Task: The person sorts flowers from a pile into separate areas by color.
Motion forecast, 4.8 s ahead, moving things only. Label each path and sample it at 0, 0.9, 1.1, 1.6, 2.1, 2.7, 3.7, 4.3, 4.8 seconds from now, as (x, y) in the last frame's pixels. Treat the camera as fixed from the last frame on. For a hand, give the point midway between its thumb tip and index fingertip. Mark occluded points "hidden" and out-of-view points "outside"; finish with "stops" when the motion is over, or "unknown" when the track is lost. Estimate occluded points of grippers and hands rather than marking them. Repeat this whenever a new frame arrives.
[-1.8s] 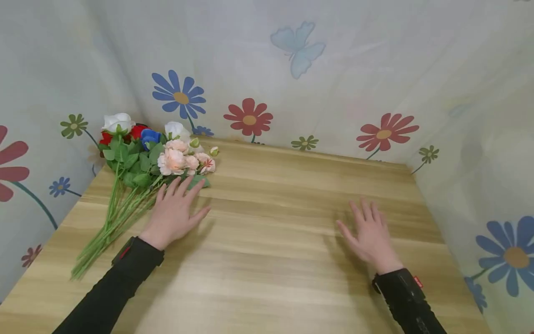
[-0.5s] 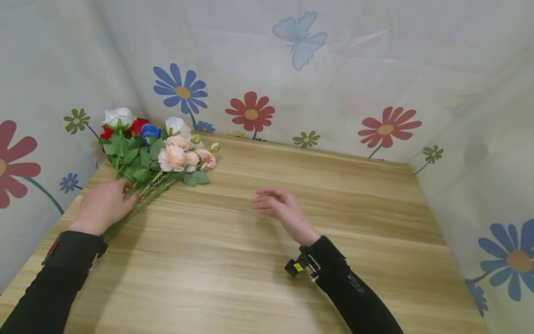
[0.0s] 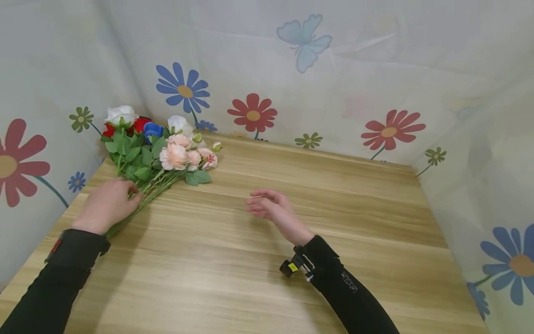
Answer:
pink flower sprig: (163, 171) (160, 163) (162, 164) (159, 160) (177, 155) (231, 156) (268, 168) (269, 174) (274, 179)
left hand: (148, 194) (147, 189) (145, 187) (142, 183) (160, 178) (219, 177) (274, 188) (280, 194) (281, 195)
right hand: (258, 196) (258, 198) (259, 199) (258, 201) (261, 203) (265, 207) (279, 222) (275, 227) (282, 225)

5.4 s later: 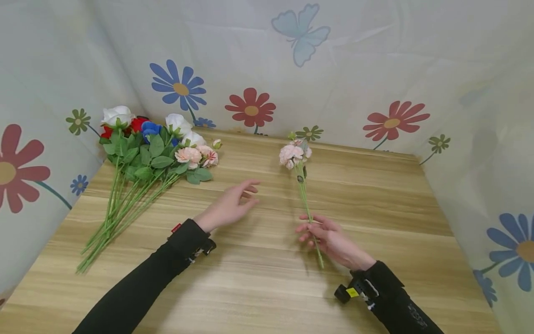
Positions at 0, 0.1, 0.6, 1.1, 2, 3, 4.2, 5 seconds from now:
pink flower sprig: (301, 180) (307, 182) (356, 186) (391, 187) stops
left hand: (264, 190) (259, 190) (233, 189) (221, 189) (222, 191) (223, 186) (182, 176) (154, 189)
right hand: (307, 220) (313, 220) (353, 218) (388, 217) (403, 215) (362, 193) (285, 178) (244, 182)

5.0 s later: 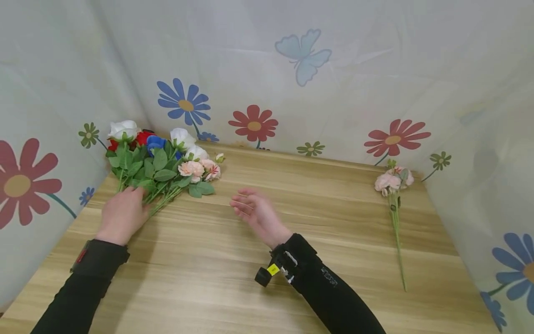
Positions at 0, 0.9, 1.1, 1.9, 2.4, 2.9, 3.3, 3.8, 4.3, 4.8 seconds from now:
white rose: (165, 155) (165, 155) (165, 155) (176, 144) (197, 144) (215, 146) (230, 150) (244, 155) (253, 163) (256, 165)
left hand: (156, 200) (142, 206) (144, 203) (151, 187) (179, 185) (209, 190) (230, 195) (248, 200) (260, 205) (265, 207)
right hand: (246, 195) (227, 204) (226, 205) (235, 205) (245, 211) (255, 216) (258, 221) (258, 231) (258, 238) (260, 246)

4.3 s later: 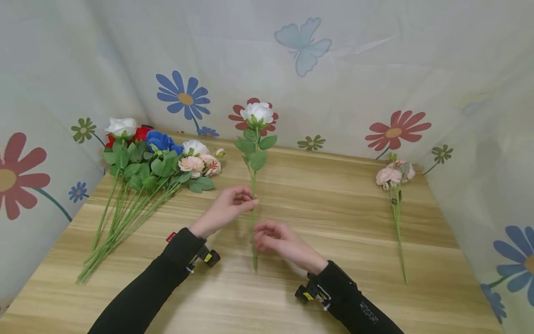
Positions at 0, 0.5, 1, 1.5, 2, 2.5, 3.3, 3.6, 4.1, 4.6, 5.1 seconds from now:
white rose: (254, 158) (256, 160) (269, 163) (282, 168) (305, 176) (340, 181) (346, 188) stops
left hand: (261, 200) (266, 202) (266, 198) (256, 198) (241, 195) (225, 195) (220, 195) stops
right hand: (260, 233) (261, 241) (271, 241) (285, 241) (306, 243) (338, 243) (351, 243) (352, 243) (358, 236) (351, 221) (318, 208)

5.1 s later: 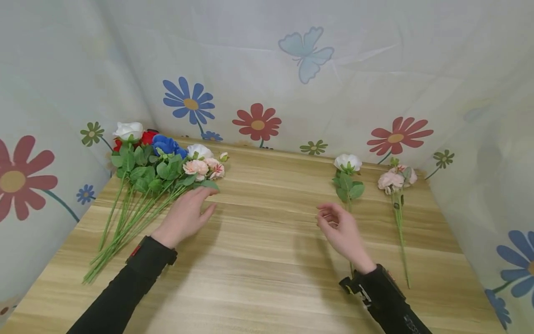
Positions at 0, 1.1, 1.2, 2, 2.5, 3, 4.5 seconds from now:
blue rose: (162, 149) (162, 149) (162, 149) (162, 149) (162, 149) (164, 149) (184, 116)
left hand: (223, 197) (184, 192) (180, 191) (156, 198) (152, 208) (151, 207) (184, 166)
right hand: (320, 211) (238, 200) (234, 199) (222, 203) (221, 207) (222, 208) (244, 208)

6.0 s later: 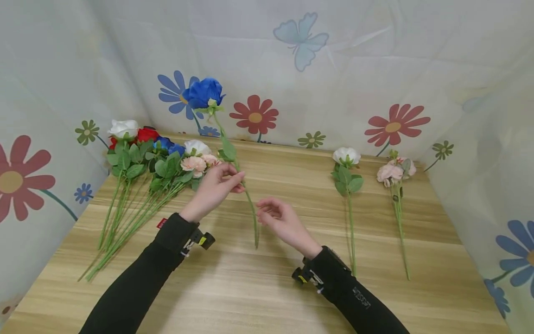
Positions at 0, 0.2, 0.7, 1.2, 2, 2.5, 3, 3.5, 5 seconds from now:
blue rose: (221, 130) (223, 133) (231, 141) (242, 146) (272, 153) (284, 162) (290, 173) stops
left hand: (248, 177) (250, 177) (257, 180) (265, 183) (239, 186) (225, 184) (223, 186) (222, 187) (218, 188)
right hand: (263, 209) (262, 208) (261, 209) (267, 213) (283, 215) (293, 220) (298, 221) stops

